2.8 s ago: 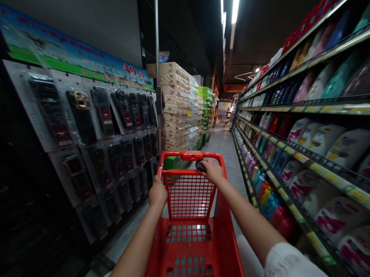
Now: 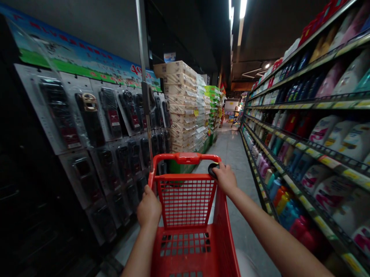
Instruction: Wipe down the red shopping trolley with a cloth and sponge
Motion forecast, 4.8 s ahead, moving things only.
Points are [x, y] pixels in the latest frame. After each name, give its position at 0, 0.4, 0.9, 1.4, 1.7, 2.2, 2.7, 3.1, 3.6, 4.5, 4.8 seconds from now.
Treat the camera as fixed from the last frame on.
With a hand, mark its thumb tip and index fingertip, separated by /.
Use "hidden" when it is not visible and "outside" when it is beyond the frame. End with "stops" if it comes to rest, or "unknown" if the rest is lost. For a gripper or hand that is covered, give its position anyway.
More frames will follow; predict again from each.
black and yellow cleaning sponge: [214, 170] [213, 152] [174, 153] [192, 153] [176, 154] [171, 163] [164, 174] [175, 158] [167, 158] [210, 158] [215, 169]
right hand: [214, 175]/[214, 172] [209, 153]/[211, 151] [172, 155]/[173, 153] [189, 156]/[191, 155] [174, 158]/[175, 154] unknown

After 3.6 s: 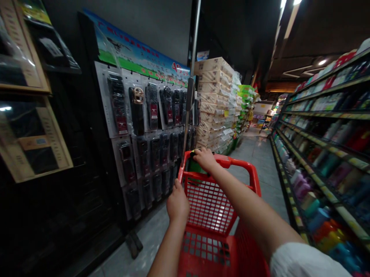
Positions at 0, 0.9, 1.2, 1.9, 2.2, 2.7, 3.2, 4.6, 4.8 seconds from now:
black and yellow cleaning sponge: [197, 155] [242, 163] [248, 176] [264, 171] [252, 161] [196, 151] [190, 163] [221, 161] [240, 168]
left hand: [177, 193]/[177, 181] [180, 189]/[178, 180] [181, 189]/[179, 180] [182, 187]/[180, 180] [178, 190]/[178, 180] [181, 193]/[182, 180] [181, 191]/[181, 180] stops
right hand: [196, 159]/[195, 161] [248, 170]/[241, 168] [252, 182]/[250, 180] [267, 177]/[259, 167] [253, 164]/[250, 159] [198, 156]/[194, 151] [193, 169]/[187, 160] [224, 170]/[216, 165] [242, 176]/[232, 170]

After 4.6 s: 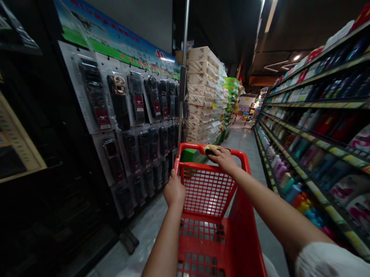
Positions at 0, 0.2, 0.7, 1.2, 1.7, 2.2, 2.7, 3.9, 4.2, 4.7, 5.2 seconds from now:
black and yellow cleaning sponge: [212, 152] [229, 156] [195, 164] [182, 163] [178, 163] [180, 147] [186, 89] [181, 159] [181, 163] [187, 177] [188, 162]
left hand: [177, 181]/[174, 172] [176, 181]/[174, 172] [175, 181]/[172, 172] [171, 182]/[167, 172] [176, 180]/[175, 174] [177, 181]/[175, 172] [174, 184]/[173, 166] [176, 174]/[174, 171] [163, 172]/[177, 175] [164, 171]/[176, 173] [177, 171]/[179, 175]
right hand: [215, 159]/[207, 155] [232, 163]/[222, 159] [197, 167]/[194, 164] [184, 168]/[175, 162] [182, 167]/[174, 165] [184, 155]/[176, 149] [190, 93]/[188, 82] [185, 167]/[178, 163] [185, 168]/[178, 166] [195, 184]/[184, 179] [187, 165]/[186, 163]

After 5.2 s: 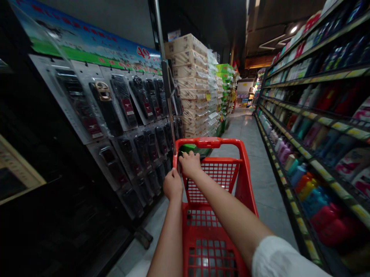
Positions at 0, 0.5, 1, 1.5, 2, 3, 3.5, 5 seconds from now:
black and yellow cleaning sponge: [184, 159] [219, 157] [233, 156] [218, 172] [203, 170] [229, 178] [230, 170] [178, 183]
left hand: [174, 170]/[177, 172] [178, 173]/[176, 166] [177, 173]/[171, 164] [177, 174]/[170, 164] [177, 177]/[170, 168] [178, 175]/[173, 166] [178, 176]/[173, 166] [169, 173]/[168, 167]
right hand: [183, 162]/[182, 160] [223, 160]/[217, 158] [234, 159]/[232, 159] [223, 176]/[216, 170] [209, 175]/[204, 170] [227, 187]/[226, 178] [226, 175]/[227, 168] [179, 196]/[176, 182]

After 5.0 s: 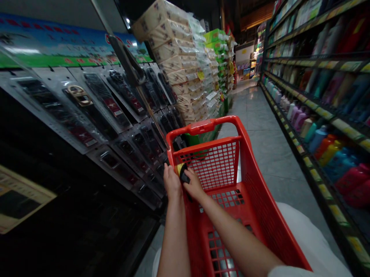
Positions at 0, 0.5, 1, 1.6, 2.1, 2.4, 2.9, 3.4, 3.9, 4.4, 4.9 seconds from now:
black and yellow cleaning sponge: [183, 173] [184, 176] [177, 168] [185, 182] [189, 187] [188, 180] [190, 183] [191, 173] [192, 157] [207, 191] [206, 169]
left hand: [169, 166]/[168, 161] [168, 165]/[177, 165] [162, 167]/[173, 162] unknown
right hand: [185, 185]/[180, 173] [186, 186]/[179, 173] [181, 179]/[175, 166] [186, 194]/[182, 180] [191, 198]/[188, 184] [190, 190]/[187, 175] [191, 190]/[187, 179] [195, 181]/[192, 169] [193, 169]/[186, 162] [205, 195]/[203, 197] [211, 172]/[204, 172]

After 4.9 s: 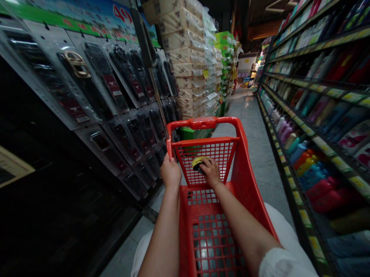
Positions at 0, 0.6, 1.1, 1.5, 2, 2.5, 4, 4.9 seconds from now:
black and yellow cleaning sponge: [199, 165] [210, 166] [226, 143] [221, 181] [213, 184] [190, 192] [203, 175] [190, 162]
right hand: [204, 168]/[197, 167] [215, 172]/[211, 162] [226, 152]/[226, 142] [218, 183]/[222, 178] [218, 186]/[213, 183] [194, 191]/[193, 191] [208, 178]/[202, 170] [192, 167]/[188, 164]

